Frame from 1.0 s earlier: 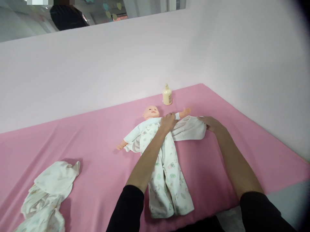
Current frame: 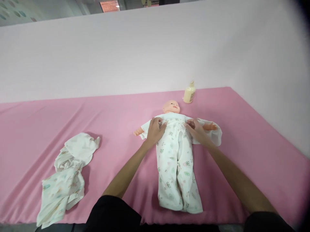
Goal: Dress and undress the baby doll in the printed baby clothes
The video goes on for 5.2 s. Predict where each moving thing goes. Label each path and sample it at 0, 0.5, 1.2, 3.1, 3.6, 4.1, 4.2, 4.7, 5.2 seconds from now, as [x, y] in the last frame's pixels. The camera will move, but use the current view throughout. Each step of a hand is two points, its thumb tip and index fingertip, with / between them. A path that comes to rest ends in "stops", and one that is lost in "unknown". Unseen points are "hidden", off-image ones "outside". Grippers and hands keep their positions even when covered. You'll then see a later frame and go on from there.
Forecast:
printed baby pants: [177, 166] [177, 170] [178, 176] [182, 190] [187, 209] [187, 214] [188, 217] [186, 219] outside
left hand: [166, 123]/[163, 121] [165, 132]/[160, 136] [163, 172]/[158, 145] unknown
right hand: [184, 124]/[186, 123] [183, 125]/[187, 128] [190, 162]/[191, 140] [194, 207]/[194, 173] [196, 210]/[194, 197] [196, 213]/[196, 212] [196, 210]/[201, 217] [196, 216]/[196, 220] outside

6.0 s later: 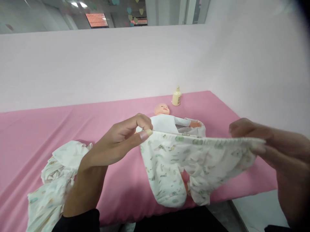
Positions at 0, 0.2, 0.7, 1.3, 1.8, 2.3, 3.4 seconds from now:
printed baby pants: [189, 160] [196, 150] [214, 168] [218, 152] [239, 147] [236, 142] [238, 141]
left hand: [147, 133]/[148, 138] [165, 117]/[161, 127] [234, 124]/[228, 105] [226, 143]/[219, 140] [188, 133]/[188, 129] [155, 125]/[156, 131] [159, 123]/[158, 125]
right hand: [246, 145]/[239, 148] [237, 124]/[233, 129] [222, 131]/[236, 119] [242, 131]/[234, 125] [243, 139]/[244, 137] [239, 137]/[247, 136] [172, 121]/[167, 125]

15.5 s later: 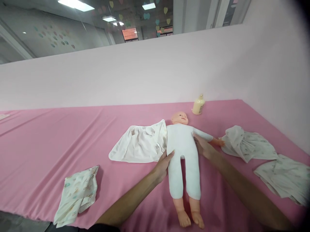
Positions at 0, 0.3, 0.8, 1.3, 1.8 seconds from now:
left hand: [175, 151]/[176, 147] [175, 150]/[170, 147] [175, 143]/[173, 141] [178, 138]/[176, 133] [178, 138]/[177, 134]

